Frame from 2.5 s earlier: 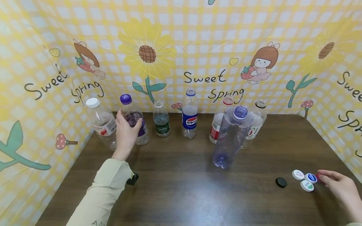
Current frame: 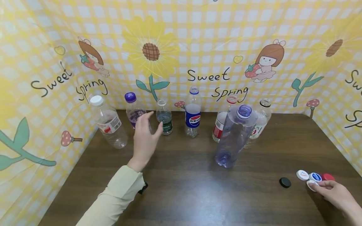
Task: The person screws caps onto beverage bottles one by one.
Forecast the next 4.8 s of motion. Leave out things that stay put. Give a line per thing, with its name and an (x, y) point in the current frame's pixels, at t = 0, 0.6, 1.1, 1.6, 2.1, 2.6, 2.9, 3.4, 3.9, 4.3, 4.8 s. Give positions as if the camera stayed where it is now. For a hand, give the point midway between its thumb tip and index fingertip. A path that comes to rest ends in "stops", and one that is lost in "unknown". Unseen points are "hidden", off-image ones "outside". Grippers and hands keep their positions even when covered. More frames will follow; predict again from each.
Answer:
small clear bottle with green label: (165, 118) (165, 118) (165, 117) (165, 117) (167, 123) (172, 138) (185, 154) (201, 168) stops
white cap with green logo: (312, 185) (316, 178) (311, 172) (301, 166) (296, 156) (282, 150) (267, 150) (230, 150) (211, 150) (208, 150) (205, 151)
left hand: (151, 117) (157, 111) (156, 111) (155, 112) (161, 117) (168, 129) (181, 143) (198, 160) stops
right hand: (305, 183) (312, 175) (303, 168) (294, 163) (288, 154) (274, 148) (258, 148) (222, 149) (202, 149) (199, 149) (197, 150)

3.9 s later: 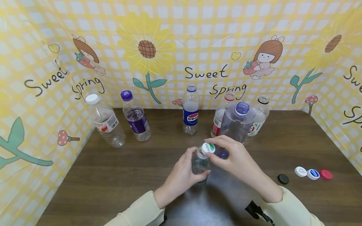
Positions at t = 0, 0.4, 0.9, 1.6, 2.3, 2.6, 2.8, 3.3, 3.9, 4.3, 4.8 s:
white cap with green logo: (208, 148) (205, 148) (202, 149) (202, 150) (202, 150) (202, 150) (202, 151) (203, 151) (203, 150) (203, 149) (199, 148)
right hand: (199, 148) (197, 147) (194, 148) (195, 148) (196, 150) (193, 149) (193, 150) (194, 149) (195, 149) (200, 150) (224, 157)

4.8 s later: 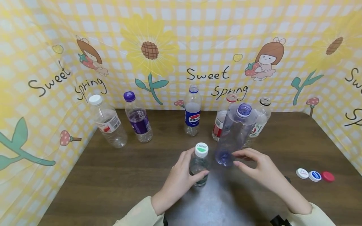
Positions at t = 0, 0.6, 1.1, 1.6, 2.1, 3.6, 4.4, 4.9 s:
small clear bottle with green label: (199, 168) (150, 150) (123, 150) (120, 148) stops
white cap with green logo: (201, 149) (141, 131) (113, 131) stops
white cap with blue logo: (315, 176) (315, 176) (315, 176) (314, 174) (314, 174) (314, 174) (319, 170) (314, 163)
left hand: (196, 158) (143, 142) (115, 140) (112, 139) (113, 141) (110, 136) (121, 138) (165, 126)
right hand: (226, 158) (273, 158) (299, 167) (303, 170) (303, 171) (305, 171) (312, 167) (306, 160)

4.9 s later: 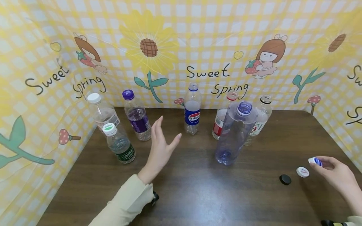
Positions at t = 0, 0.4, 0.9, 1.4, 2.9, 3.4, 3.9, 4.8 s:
Pepsi bottle with blue label: (192, 111) (192, 111) (192, 111) (193, 112) (204, 153) stops
white cap with blue logo: (315, 162) (305, 158) (294, 154) (286, 151) (247, 136) (224, 132) (210, 127) (207, 129)
left hand: (165, 125) (174, 110) (181, 97) (187, 97) (201, 144) stops
right hand: (307, 158) (296, 155) (283, 152) (275, 149) (235, 137) (214, 133) (201, 127) (197, 130)

